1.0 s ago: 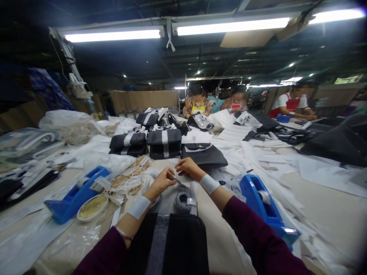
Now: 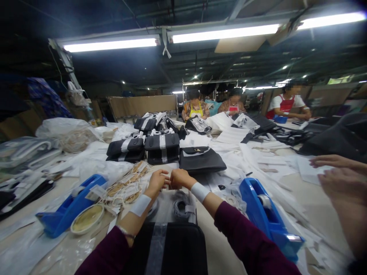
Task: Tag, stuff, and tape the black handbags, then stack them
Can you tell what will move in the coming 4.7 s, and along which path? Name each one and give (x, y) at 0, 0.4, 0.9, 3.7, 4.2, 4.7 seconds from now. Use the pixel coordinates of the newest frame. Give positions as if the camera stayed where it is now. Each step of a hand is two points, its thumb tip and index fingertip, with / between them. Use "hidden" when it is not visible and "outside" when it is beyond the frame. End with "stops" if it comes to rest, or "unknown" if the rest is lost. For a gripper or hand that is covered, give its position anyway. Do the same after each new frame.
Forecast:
black handbag with tape band: (169, 238) (168, 242) (171, 245) (124, 142) (116, 141) (119, 140)
left hand: (166, 179)/(169, 174) (166, 185)/(166, 184) (178, 190)/(180, 192) (118, 141)/(116, 136) (124, 146)/(126, 139) (163, 172)/(163, 168)

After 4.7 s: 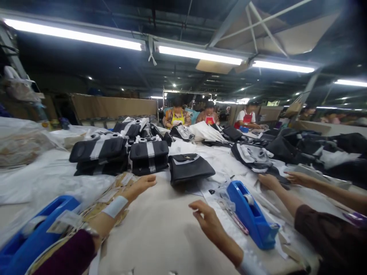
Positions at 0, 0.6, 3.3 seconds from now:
black handbag with wrapped handles: (190, 168) (195, 168) (169, 266)
left hand: (159, 183)/(157, 178) (163, 183)/(162, 178) (143, 238)/(139, 227)
right hand: (196, 213)/(188, 208) (166, 159)/(170, 154) (193, 219)/(190, 223)

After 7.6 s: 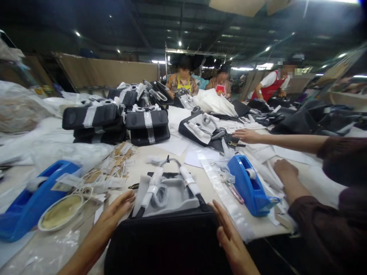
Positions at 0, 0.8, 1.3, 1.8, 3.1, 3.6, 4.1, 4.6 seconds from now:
black handbag with wrapped handles: (165, 229) (166, 206) (164, 211) (165, 211) (160, 202) (162, 214) (154, 217) (152, 216)
left hand: (132, 200)/(134, 191) (141, 179)/(140, 172) (143, 213)/(141, 195) (148, 221)/(138, 203) unknown
right hand: (217, 223)/(215, 201) (210, 191)/(206, 183) (174, 189)/(164, 194) (164, 192)/(154, 197) (163, 209)/(176, 200) (149, 226)/(153, 204) (157, 215)/(150, 207) (147, 217)/(142, 209)

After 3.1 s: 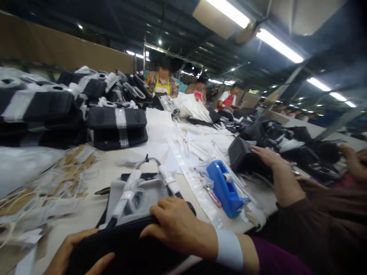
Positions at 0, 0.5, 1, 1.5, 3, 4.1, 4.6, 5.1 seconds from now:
black handbag with wrapped handles: (135, 229) (142, 237) (149, 237) (149, 235) (154, 228) (158, 228) (154, 230) (152, 232)
right hand: (139, 241)/(156, 221) (117, 272)/(124, 236) (129, 249)/(120, 241) (114, 255)/(106, 247) outside/(107, 274) outside outside outside

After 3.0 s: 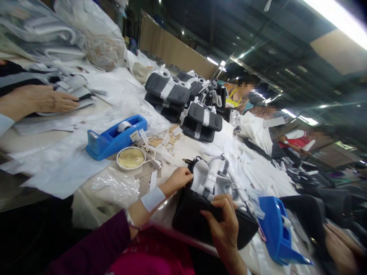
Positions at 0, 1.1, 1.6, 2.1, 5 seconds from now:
black handbag with wrapped handles: (211, 208) (212, 210) (214, 210) (218, 211) (228, 216)
left hand: (192, 178)/(192, 180) (194, 167)/(192, 171) (194, 172)/(191, 175) (198, 197)/(192, 180) unknown
right hand: (206, 207)/(213, 210) (199, 206)/(202, 207) (201, 204)/(202, 209) (201, 202)/(203, 208) (261, 225)/(252, 202)

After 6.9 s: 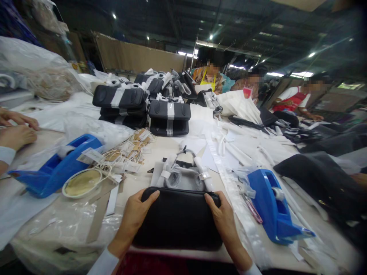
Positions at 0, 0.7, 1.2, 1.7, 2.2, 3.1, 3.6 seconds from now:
black handbag with wrapped handles: (178, 209) (184, 211) (181, 207) (179, 208) (180, 205) (181, 200) (181, 191)
left hand: (159, 192)/(157, 194) (157, 195)/(162, 175) (166, 184)/(161, 175) (165, 182)/(163, 175) (164, 182)/(167, 171) (166, 176)/(169, 166) (188, 164)/(191, 167)
right hand: (207, 193)/(210, 199) (206, 193)/(211, 177) (197, 179)/(205, 173) unknown

